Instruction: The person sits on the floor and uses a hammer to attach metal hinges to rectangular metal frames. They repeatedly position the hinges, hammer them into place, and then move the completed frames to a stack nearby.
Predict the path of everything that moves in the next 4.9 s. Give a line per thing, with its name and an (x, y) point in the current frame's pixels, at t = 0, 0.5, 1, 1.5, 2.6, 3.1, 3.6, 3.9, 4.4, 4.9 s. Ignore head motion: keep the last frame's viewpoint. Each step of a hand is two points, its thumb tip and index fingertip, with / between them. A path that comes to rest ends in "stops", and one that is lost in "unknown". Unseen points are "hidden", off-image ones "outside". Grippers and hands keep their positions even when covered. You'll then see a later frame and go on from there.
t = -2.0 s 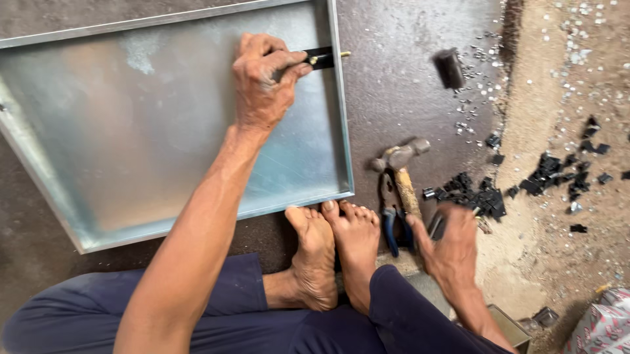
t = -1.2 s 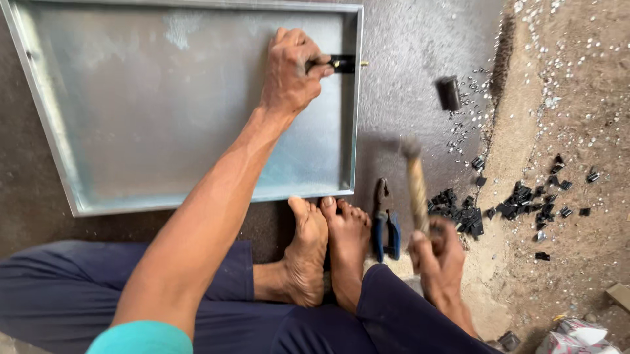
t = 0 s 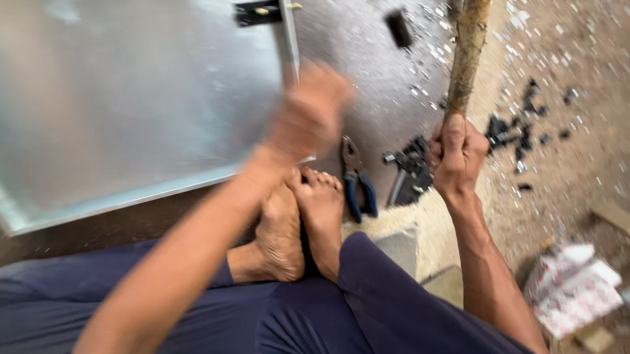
shiny galvanized metal tray: (138, 88) (138, 88) (138, 88) (138, 88) (138, 88) (138, 88) (138, 88) (138, 88) (138, 88) (144, 78)
wooden-handled ball-peen hammer: (468, 54) (481, 81) (376, 108) (354, 45) (411, 136) (373, 120) (593, 82) (413, 24) (393, 98) (414, 167)
black latch hinge with brass pin: (259, 13) (259, 13) (259, 13) (259, 13) (259, 13) (259, 13) (259, 13) (259, 13) (259, 13) (304, 12)
thick dark steel cylinder punch: (399, 29) (399, 29) (399, 29) (399, 29) outside outside outside outside outside (391, 93)
thin steel rod punch: (396, 189) (355, 121) outside outside (453, 119) stops
left hand: (335, 97)/(342, 90) (409, 184)/(413, 186) outside outside (382, 19)/(379, 5) outside outside outside outside (280, 37)/(263, 13)
right hand: (458, 121)/(438, 142) (465, 143)/(445, 164) (390, 156)/(383, 178) (378, 111)/(381, 143) (417, 180)/(409, 200) (388, 168)/(385, 191) (426, 107)/(412, 130) (377, 102)/(377, 126) (401, 152)/(399, 162) (443, 97)/(454, 84)

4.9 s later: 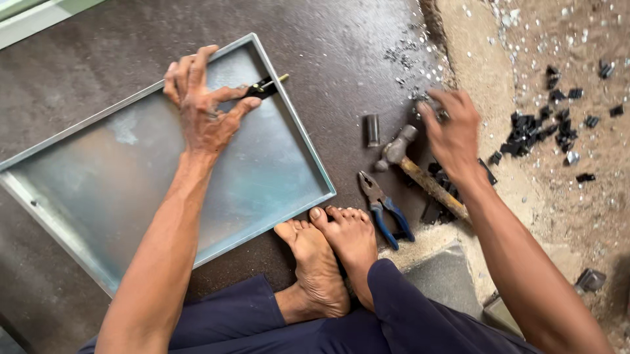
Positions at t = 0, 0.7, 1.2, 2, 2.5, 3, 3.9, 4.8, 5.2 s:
shiny galvanized metal tray: (172, 167) (157, 189) (140, 208) (165, 200) stops
wooden-handled ball-peen hammer: (423, 179) (423, 179) (423, 179) (353, 132) (318, 117) (318, 113) (330, 106) (420, 65) (381, 146)
black latch hinge with brass pin: (262, 89) (221, 110) stops
left hand: (262, 107)/(246, 94) (243, 256)/(230, 254) (230, 242)/(214, 243) unknown
right hand: (423, 109)/(430, 95) (346, 170)/(342, 160) (311, 170)/(306, 146) (384, 185)/(388, 179) (353, 165)/(365, 182) (352, 163)/(362, 177) (362, 161)/(370, 177) (424, 130)/(406, 147) (410, 194)/(408, 205)

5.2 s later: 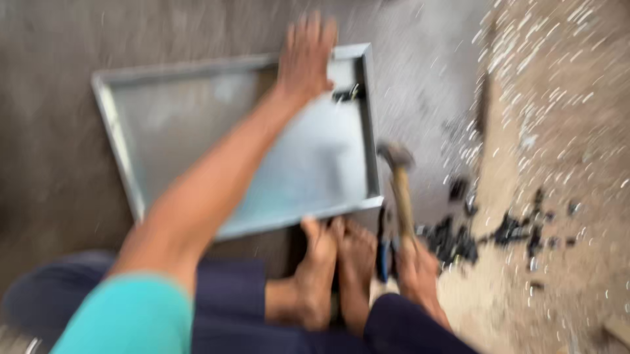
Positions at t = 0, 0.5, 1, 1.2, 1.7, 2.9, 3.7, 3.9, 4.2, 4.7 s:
shiny galvanized metal tray: (246, 143) (246, 143) (327, 40) (67, 85) (206, 117) stops
wooden-handled ball-peen hammer: (403, 197) (411, 200) (401, 212) stops
black latch hinge with brass pin: hidden hidden hidden hidden (435, 255) (280, 149) (296, 145) (296, 145) (301, 144) (310, 145)
left hand: (335, 83)/(333, 14) (320, 173)/(305, 162) outside (150, 272)/(66, 150) (302, 194)/(290, 175) (272, 152)/(280, 139) (288, 153)/(290, 141) (288, 150)/(289, 141) (296, 152)/(295, 141) (304, 152)/(302, 143)
right hand: (410, 248)/(399, 257) (422, 235)/(433, 228) (340, 165)/(369, 135) (283, 163)/(281, 130) (434, 253)/(446, 244) (439, 165)/(438, 162) (333, 143)/(329, 139) (324, 138)/(322, 124) (308, 156)/(320, 156) (324, 163)/(335, 157)

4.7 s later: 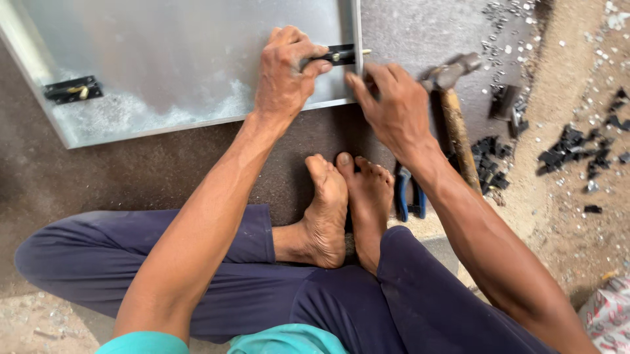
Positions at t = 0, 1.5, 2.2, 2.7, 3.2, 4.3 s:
wooden-handled ball-peen hammer: (457, 128) (503, 114) outside (459, 125) outside (462, 187)
thin steel rod punch: (514, 124) hidden (599, 136) (336, 18) (352, 44) (529, 135)
left hand: (330, 67)/(327, 54) (337, 78)/(328, 56) (599, 129)/(593, 131) (340, 12)/(341, 0) (354, 38)/(361, 25) (524, 88)/(526, 84)
right hand: (358, 78)/(371, 68) (490, 170)/(473, 183) (604, 208)/(564, 211) (452, 180)/(440, 200) (527, 196)/(495, 202) (459, 219)/(454, 223)

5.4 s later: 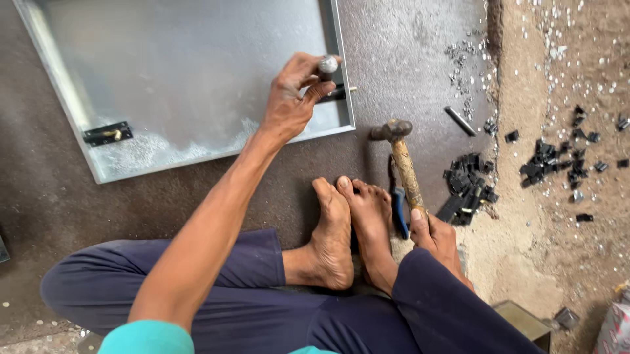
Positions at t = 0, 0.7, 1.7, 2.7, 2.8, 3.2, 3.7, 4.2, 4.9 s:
shiny galvanized metal tray: (192, 69) (192, 69) (192, 69) (202, 79) (183, 78) (218, 99) (219, 106) (216, 110) (212, 110)
wooden-handled ball-peen hammer: (407, 175) (570, 175) (445, 193) (448, 177) (448, 177) (448, 177) (432, 172) (348, 127) (362, 124)
black latch hinge with brass pin: (334, 92) (334, 92) (326, 111) (336, 70) stops
thick dark steel cylinder punch: (327, 68) (336, 87) (396, 102) (396, 102) (396, 102) (414, 107) (400, 126) stops
left hand: (336, 83)/(342, 59) (332, 86)/(337, 73) (333, 121)/(323, 104) (313, 120)/(297, 117) (311, 80)/(290, 72) (316, 129)/(307, 121) stops
right hand: (416, 211)/(413, 235) (542, 197)/(504, 196) (455, 223)/(470, 229) (358, 123)/(353, 109) (335, 95)/(333, 76) (412, 135)/(418, 114) (456, 208)/(461, 197) (389, 162)/(392, 178) (392, 165)/(395, 184)

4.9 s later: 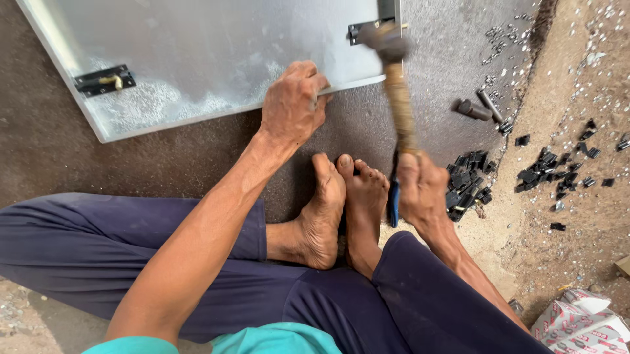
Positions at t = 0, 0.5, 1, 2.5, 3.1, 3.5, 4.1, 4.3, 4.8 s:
shiny galvanized metal tray: (212, 44) (220, 31) (220, 31) (203, 32) hidden hidden hidden hidden hidden
wooden-handled ball-peen hammer: (400, 103) (395, 115) (403, 104) (401, 104) hidden hidden hidden (369, 76) (383, 135)
left hand: (331, 96)/(324, 89) (360, 18)/(347, 7) (349, 14)/outside (175, 80)/(179, 79) unknown
right hand: (407, 154)/(402, 174) (411, 165)/(404, 178) (422, 161)/(412, 182) (328, 124)/(325, 107) unknown

